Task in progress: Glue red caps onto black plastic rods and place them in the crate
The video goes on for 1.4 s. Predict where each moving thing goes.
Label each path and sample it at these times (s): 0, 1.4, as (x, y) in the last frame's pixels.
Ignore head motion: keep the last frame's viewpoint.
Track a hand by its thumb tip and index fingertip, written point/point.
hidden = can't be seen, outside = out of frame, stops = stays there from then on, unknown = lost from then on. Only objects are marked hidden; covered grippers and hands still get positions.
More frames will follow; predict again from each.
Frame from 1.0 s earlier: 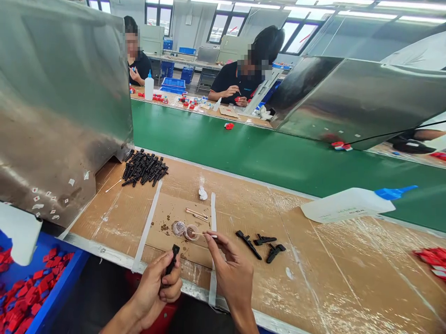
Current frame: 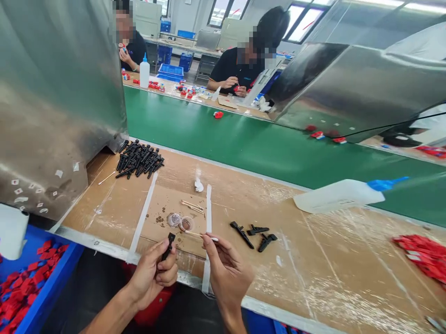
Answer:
cotton swab: (201, 236) (186, 243)
right hand: (203, 240)/(205, 235) (189, 250)/(187, 244)

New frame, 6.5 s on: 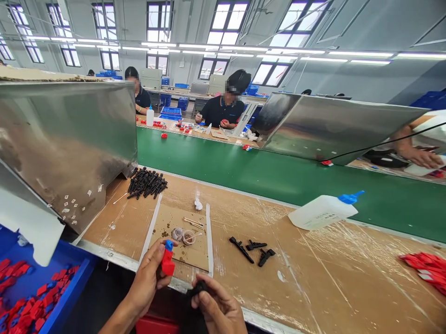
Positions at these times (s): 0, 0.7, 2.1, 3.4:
black plastic rod: hidden (190, 282) (185, 281) (192, 298)
red cap with blue tip: (167, 261) (168, 273) (178, 270) (200, 284)
left hand: (165, 245)/(174, 245) (167, 255)/(179, 271) (175, 260)/(172, 279) (190, 310)/(195, 273)

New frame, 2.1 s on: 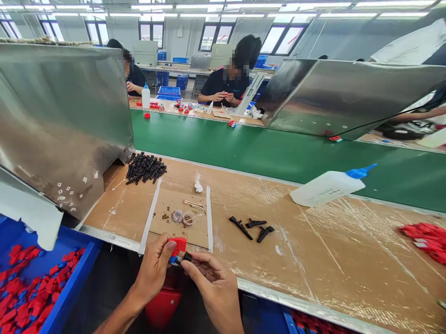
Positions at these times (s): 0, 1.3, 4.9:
black plastic rod: (184, 259) (191, 273) hidden
red cap with blue tip: (177, 249) (199, 261) hidden
left hand: (174, 241)/(172, 257) (190, 283)/(194, 251) unknown
right hand: (183, 262)/(186, 255) (191, 284)/(196, 245) (242, 223)/(236, 219)

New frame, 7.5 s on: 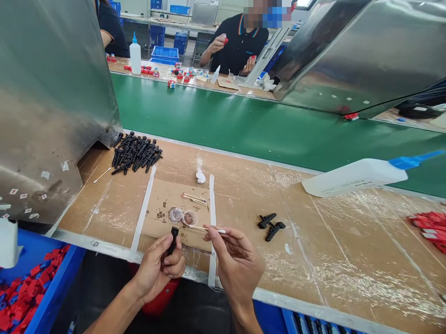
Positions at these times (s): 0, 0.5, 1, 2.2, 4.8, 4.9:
black plastic rod: (172, 242) (171, 243) (171, 242) (170, 243) hidden (166, 310)
cotton swab: (208, 229) (192, 235) (190, 235) (190, 236) (195, 219) (195, 219)
red cap with blue tip: hidden hidden hidden hidden (31, 309) (85, 278)
left hand: (172, 235)/(180, 247) (172, 235)/(179, 248) (170, 234)/(178, 247) (171, 235)/(178, 248) (19, 325)/(46, 295) (72, 292)/(90, 271)
right hand: (210, 231)/(214, 230) (194, 238)/(198, 235) (193, 240)/(196, 237) (193, 243)/(195, 238) unknown

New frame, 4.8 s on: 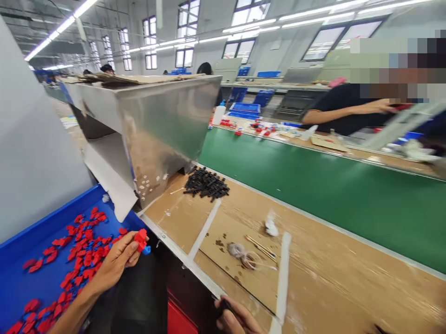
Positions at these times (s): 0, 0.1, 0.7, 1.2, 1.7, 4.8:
black plastic rod: hidden (229, 301) (236, 301) (230, 315) (230, 320) hidden
red cap with blue tip: (141, 241) (167, 245) (229, 275) (234, 287) (248, 309) hidden
left hand: (138, 244)/(146, 240) (162, 247)/(169, 244) (229, 270)/(229, 283) (231, 279)/(236, 261) (243, 290)/(250, 274) unknown

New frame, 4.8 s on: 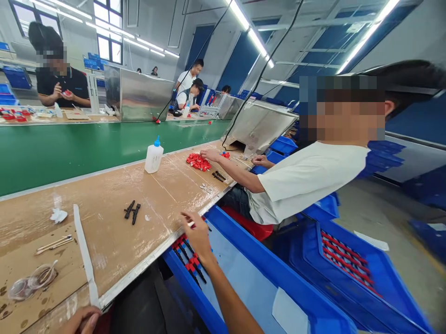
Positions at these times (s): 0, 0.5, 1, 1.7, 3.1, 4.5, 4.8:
black plastic rod: (136, 213) (141, 216) (64, 327) outside stops
cotton swab: (50, 272) (50, 272) (50, 272) (37, 285) (44, 305) (36, 312) (34, 314)
right hand: (184, 217)/(183, 214) (144, 222)/(140, 220) outside (28, 292)/(27, 290) (43, 308)/(37, 305) (33, 316)/(25, 317) (31, 319)/(19, 320)

